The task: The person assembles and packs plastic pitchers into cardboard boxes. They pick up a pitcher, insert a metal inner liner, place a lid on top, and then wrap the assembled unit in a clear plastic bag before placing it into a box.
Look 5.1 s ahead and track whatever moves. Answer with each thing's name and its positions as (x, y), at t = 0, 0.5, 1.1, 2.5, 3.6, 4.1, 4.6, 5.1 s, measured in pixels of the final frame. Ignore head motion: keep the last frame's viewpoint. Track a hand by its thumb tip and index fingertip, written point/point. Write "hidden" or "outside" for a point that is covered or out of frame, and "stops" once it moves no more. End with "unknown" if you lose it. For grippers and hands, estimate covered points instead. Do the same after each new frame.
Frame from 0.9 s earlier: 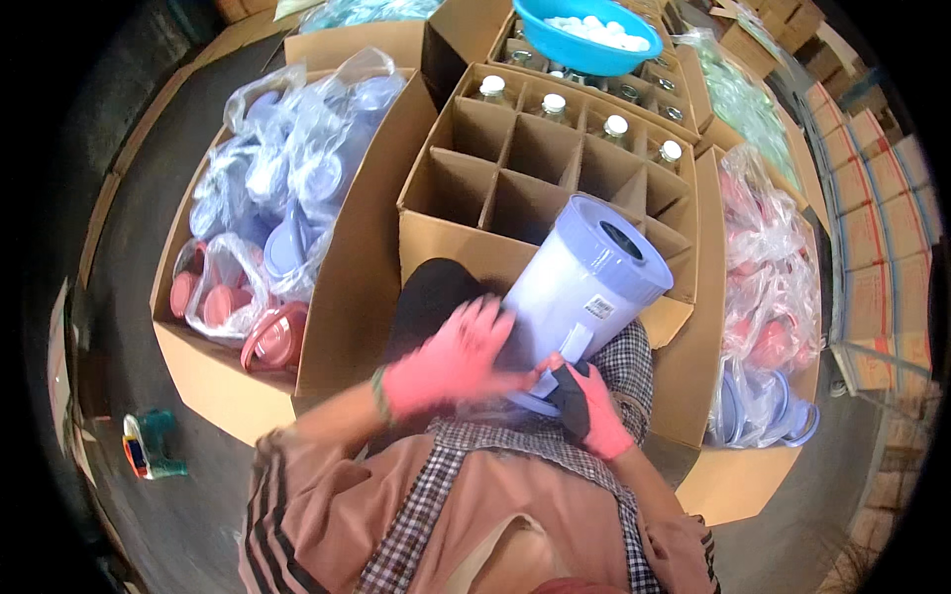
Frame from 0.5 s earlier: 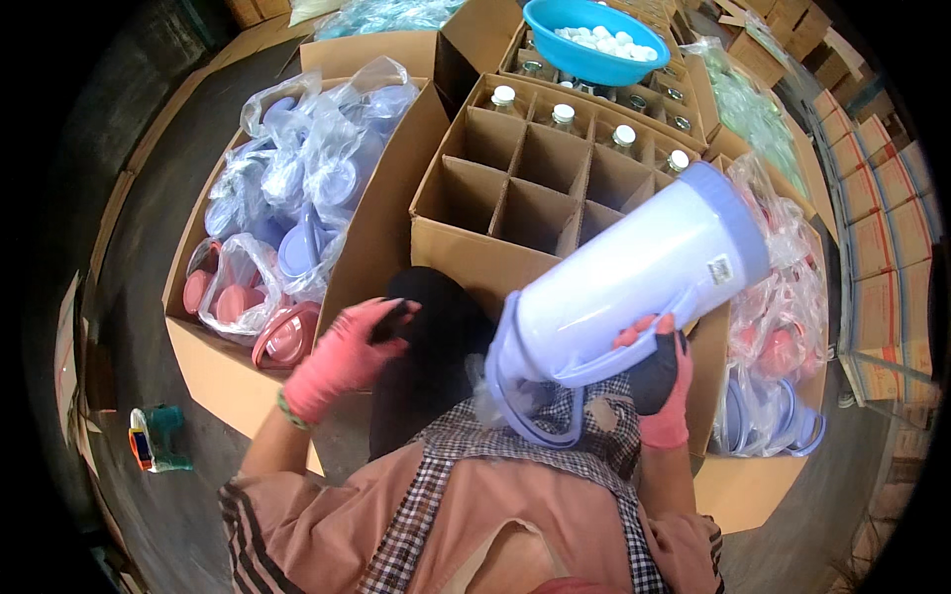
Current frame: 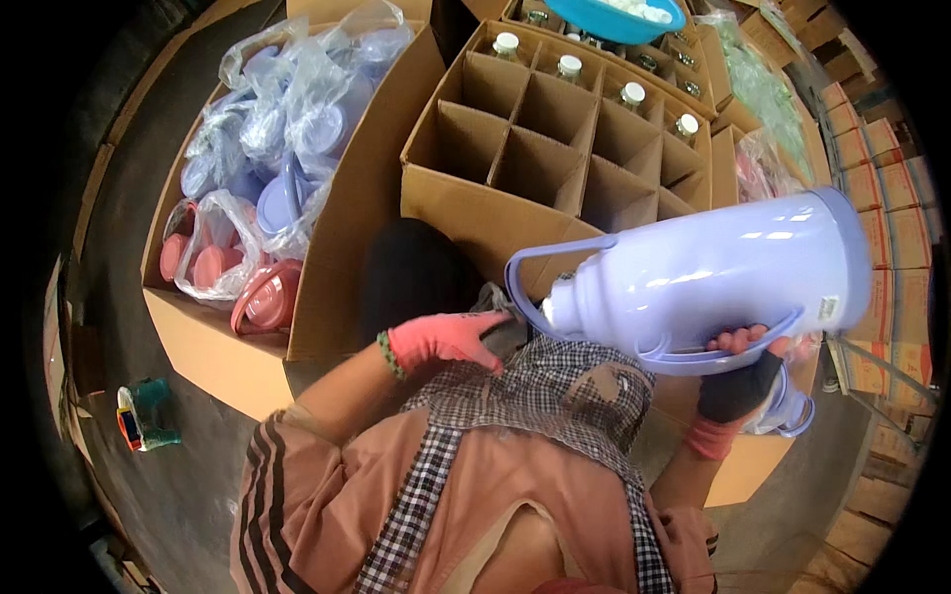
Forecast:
lavender plastic pitcher: (706, 282) (718, 325) (559, 215) (579, 259) (579, 259) (543, 264) (554, 246) (491, 224)
clear plastic bag: (493, 309) (511, 325) (401, 48) (542, 33) (579, 171) (540, 203) (573, 209) (538, 169)
left hand: (496, 364)/(513, 320) (501, 313)/(498, 307) (301, 227)/(262, 195) (416, 64)/(420, 55) (421, 207)/(412, 185) (496, 384)/(513, 352) (547, 348)/(563, 335) (555, 294)/(550, 282)
right hand: (786, 344)/(753, 335) (799, 382)/(772, 377) (546, 307)/(540, 300) (651, 155)/(655, 137) (616, 338)/(618, 313) (578, 364)/(572, 336) (561, 381)/(561, 358) (606, 329)/(633, 298)

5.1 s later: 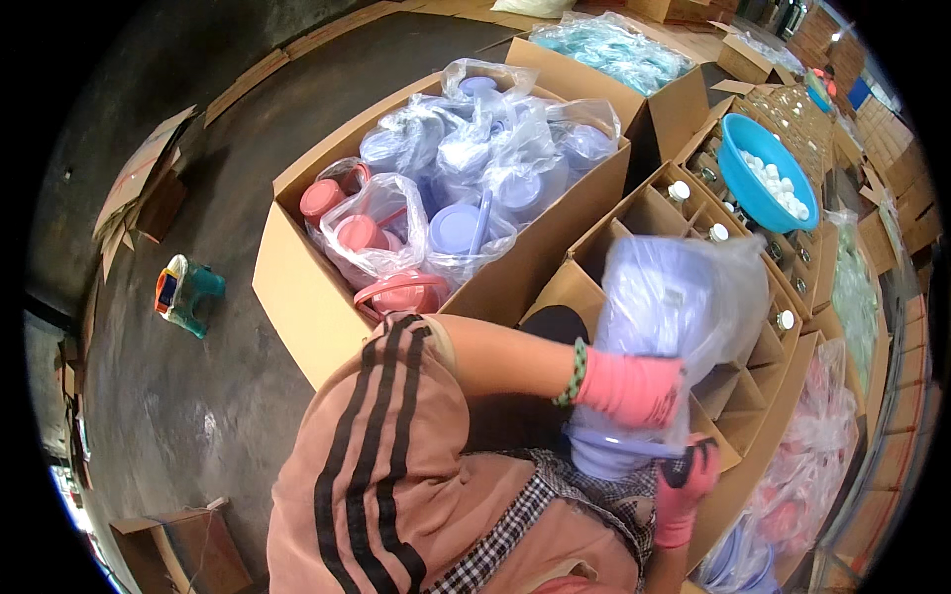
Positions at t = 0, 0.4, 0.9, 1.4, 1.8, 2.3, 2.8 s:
lavender plastic pitcher: (642, 349) (628, 171) (502, 248) (555, 289) (652, 192) (385, 154) (404, 168)
clear plastic bag: (676, 319) (588, 209) (547, 267) (572, 294) (641, 184) (406, 159) (438, 180)
left hand: (642, 420)/(643, 409) (573, 129)/(561, 120) (583, 223)/(576, 188) (446, 127)/(439, 118) (456, 212)/(442, 227) (453, 262)/(418, 235) (431, 247)/(395, 224)
right hand: (662, 464)/(695, 447) (764, 365)/(783, 308) (626, 267)/(631, 148) (689, 315)/(684, 262) (793, 180)/(791, 120) (453, 120)/(424, 120) (434, 223)/(419, 212)

